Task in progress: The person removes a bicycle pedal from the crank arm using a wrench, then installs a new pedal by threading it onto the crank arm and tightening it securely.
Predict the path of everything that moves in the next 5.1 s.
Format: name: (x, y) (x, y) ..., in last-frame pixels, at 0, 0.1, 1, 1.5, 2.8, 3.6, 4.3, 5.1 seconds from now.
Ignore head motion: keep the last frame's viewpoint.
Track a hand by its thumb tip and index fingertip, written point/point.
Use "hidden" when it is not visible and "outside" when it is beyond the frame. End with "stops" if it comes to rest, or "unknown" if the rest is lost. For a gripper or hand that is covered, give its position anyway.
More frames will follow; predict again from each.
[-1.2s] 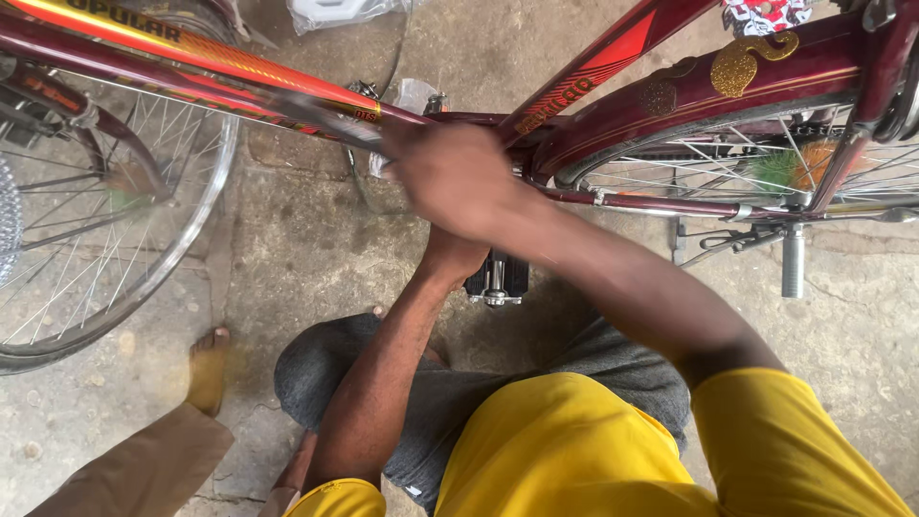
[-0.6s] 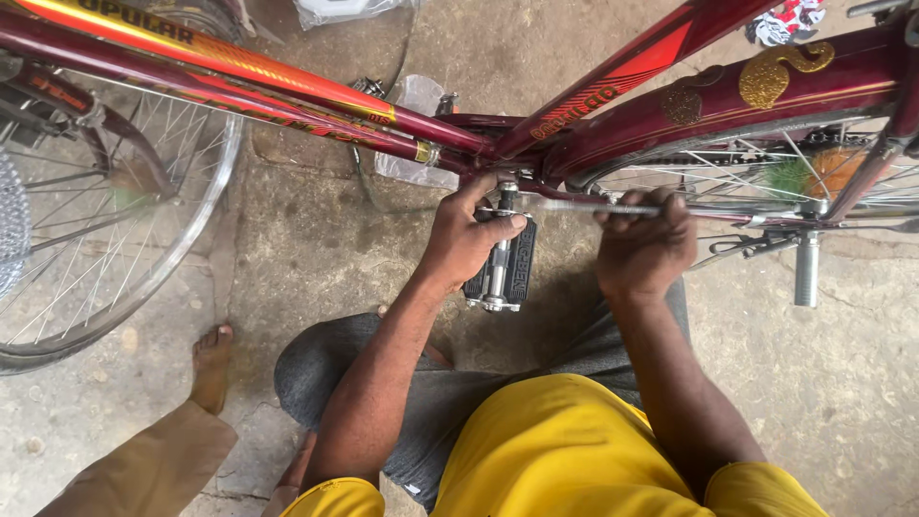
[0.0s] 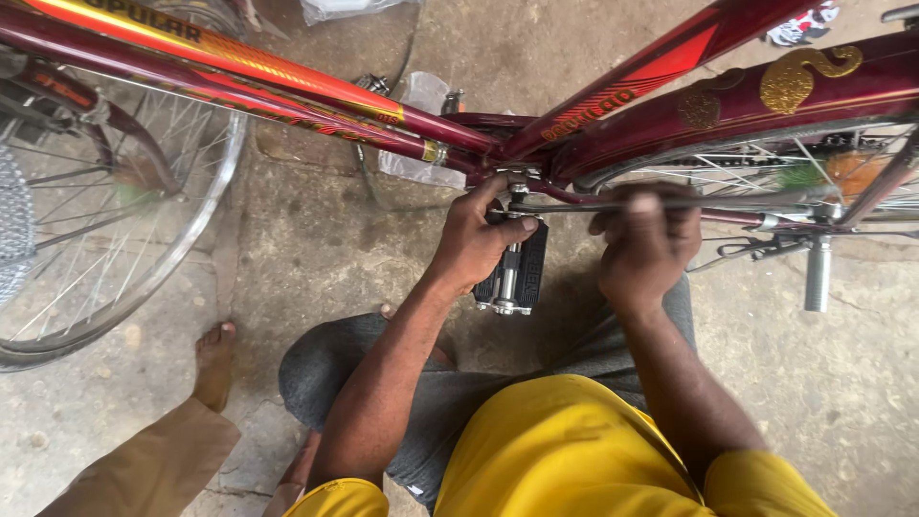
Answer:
black and chrome pedal: (510, 266) (505, 264) (497, 265) (496, 265) (512, 229) (470, 255) (464, 244) (464, 244)
long steel wrench: (653, 204) (630, 161) (610, 211) (635, 208) (635, 210) (545, 185) (479, 166) (505, 179)
left hand: (531, 228)/(525, 183) (530, 225)/(526, 180) (521, 225)/(516, 186) (518, 226)/(513, 185) (530, 236)/(515, 213) (480, 239)/(467, 220) (450, 200)/(445, 196) (399, 120)/(390, 109)
right hand: (632, 199)/(630, 193) (546, 189)/(554, 184) (675, 202)/(649, 205) (629, 202)/(628, 205) (641, 194)/(644, 190) (512, 163)/(504, 105) (508, 175)/(498, 123) (532, 195)/(519, 128)

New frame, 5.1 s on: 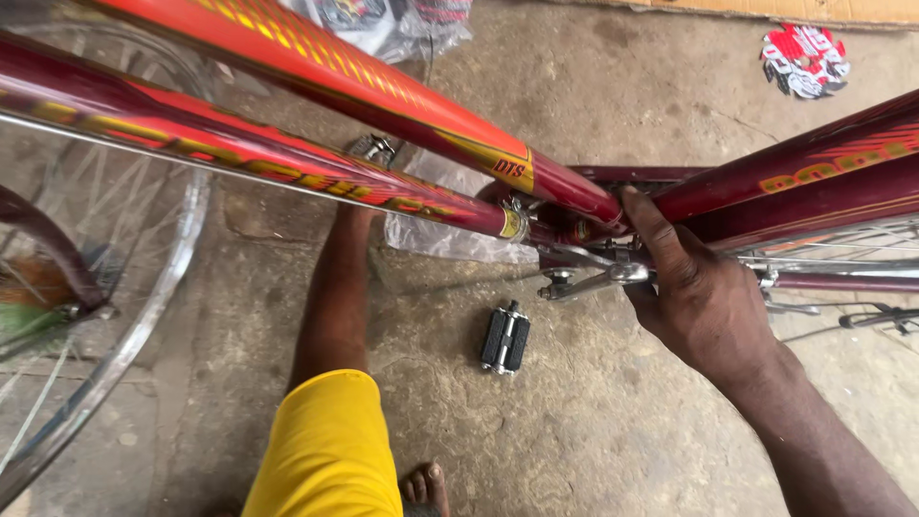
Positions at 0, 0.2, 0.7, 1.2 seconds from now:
long steel wrench: (600, 261) (599, 263) (585, 260) (561, 277)
black and chrome pedal: (372, 151) (372, 151) (397, 165) hidden
left hand: (404, 191)/(391, 180) (431, 238)/(422, 225) (426, 186)/(407, 170) (425, 207)/(422, 215)
right hand: (632, 279)/(633, 191) (630, 279)/(637, 189) (622, 273)/(623, 189) (588, 284)/(610, 201)

